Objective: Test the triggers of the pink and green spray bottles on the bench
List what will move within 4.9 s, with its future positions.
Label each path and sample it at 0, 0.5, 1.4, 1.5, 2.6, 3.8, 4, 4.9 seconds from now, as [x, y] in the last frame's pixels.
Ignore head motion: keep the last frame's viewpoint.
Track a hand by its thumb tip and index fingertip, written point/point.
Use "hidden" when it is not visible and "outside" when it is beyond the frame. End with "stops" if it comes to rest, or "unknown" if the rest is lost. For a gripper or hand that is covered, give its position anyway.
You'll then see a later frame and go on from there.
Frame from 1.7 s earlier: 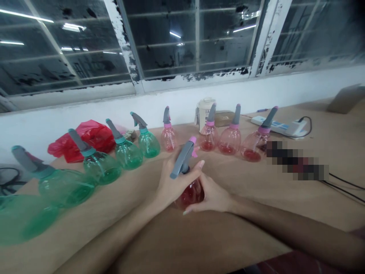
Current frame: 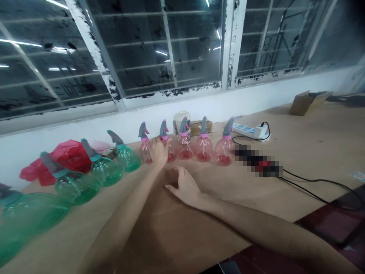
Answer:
pink spray bottle: [185, 142] [185, 142] [185, 142] [185, 142] [167, 165] [167, 184] stops
left hand: [169, 139]/[163, 138] [169, 143]/[159, 136] [171, 146]/[159, 138] [174, 145]/[163, 137] [174, 163]/[167, 160] unknown
right hand: [169, 187]/[174, 169] [169, 188]/[172, 171] [169, 188]/[172, 173] [169, 188]/[172, 174] [157, 205]/[165, 196] [155, 211]/[167, 178] [156, 211]/[167, 177] [157, 208]/[168, 176]

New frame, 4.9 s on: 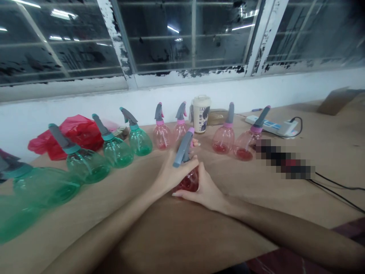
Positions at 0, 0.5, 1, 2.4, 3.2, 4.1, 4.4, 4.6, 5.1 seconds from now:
left hand: [195, 157]/[197, 144] [197, 154]/[195, 153] [195, 154]/[196, 148] [196, 156]/[195, 156] [196, 156]/[195, 150] stops
right hand: [176, 195]/[187, 164] [175, 200]/[184, 162] [176, 200]/[185, 161] [174, 203]/[185, 157] [177, 199]/[184, 161] stops

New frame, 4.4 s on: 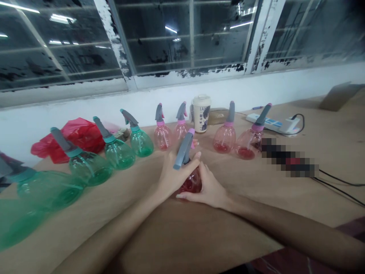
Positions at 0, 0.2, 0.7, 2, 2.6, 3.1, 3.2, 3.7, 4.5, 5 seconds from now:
pink spray bottle: [188, 171] [188, 171] [188, 172] [197, 141] [201, 130] stops
pink spray bottle: [225, 133] [225, 133] [225, 133] [225, 133] [226, 130] [225, 130] [225, 130] [224, 131] [221, 139] [193, 158]
left hand: [198, 154]/[197, 148] [199, 154]/[197, 148] [198, 154]/[196, 150] [197, 134]/[194, 132] [207, 124]/[196, 120] [209, 127]/[195, 118] [207, 135]/[194, 125] [195, 190]/[195, 183] [187, 184]/[188, 179] [180, 176]/[171, 163]
right hand: [180, 197]/[185, 162] [179, 198]/[185, 160] [179, 199]/[184, 159] [201, 155]/[205, 138] [223, 136]/[227, 128] [219, 137]/[230, 125] [218, 137]/[231, 123] [217, 140]/[227, 127] [209, 143]/[223, 133] [187, 177]/[200, 150]

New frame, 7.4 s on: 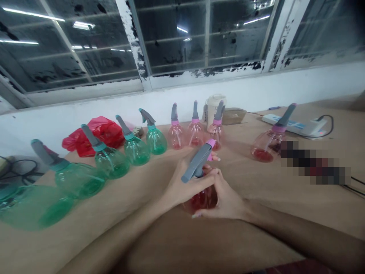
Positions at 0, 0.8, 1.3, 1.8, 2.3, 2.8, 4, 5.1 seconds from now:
pink spray bottle: [201, 186] [202, 184] [202, 185] [202, 186] [202, 185] [202, 183] [202, 183] [204, 176]
left hand: [216, 172]/[216, 157] [218, 168]/[216, 155] [216, 170]/[216, 167] [219, 166]/[213, 159] [213, 164]/[209, 166] [211, 165]/[209, 166] unknown
right hand: [194, 219]/[193, 171] [195, 215]/[195, 172] [196, 215]/[195, 168] [196, 215]/[193, 169] [197, 217]/[193, 172] [197, 217]/[195, 170] [197, 214]/[194, 170] [199, 206]/[193, 159]

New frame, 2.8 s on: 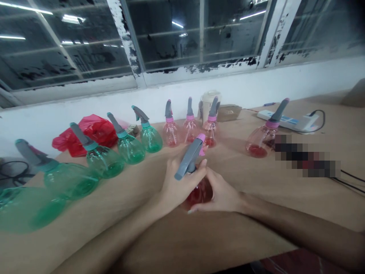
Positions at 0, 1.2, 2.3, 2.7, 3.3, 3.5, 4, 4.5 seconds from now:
pink spray bottle: [196, 180] [195, 180] [196, 173] [195, 171] [197, 162] [197, 162] [222, 147] [234, 135]
right hand: [191, 214]/[189, 168] [191, 211]/[188, 168] [193, 204]/[187, 157] [193, 198]/[190, 158] [196, 192]/[194, 154] [196, 193]/[195, 153] [258, 178]/[253, 155] [275, 144]/[282, 132]

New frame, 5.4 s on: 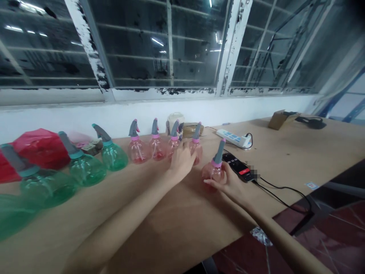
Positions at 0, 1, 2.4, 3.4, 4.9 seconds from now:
pink spray bottle: [213, 172] [140, 194] [146, 195] [142, 198] [138, 201]
left hand: [197, 147]/[192, 144] [151, 183]/[151, 169] [151, 186]/[156, 167] unknown
right hand: [207, 181]/[215, 163] [128, 221]/[142, 188] [140, 224]/[151, 184] [129, 228]/[145, 187] [123, 229]/[145, 190]

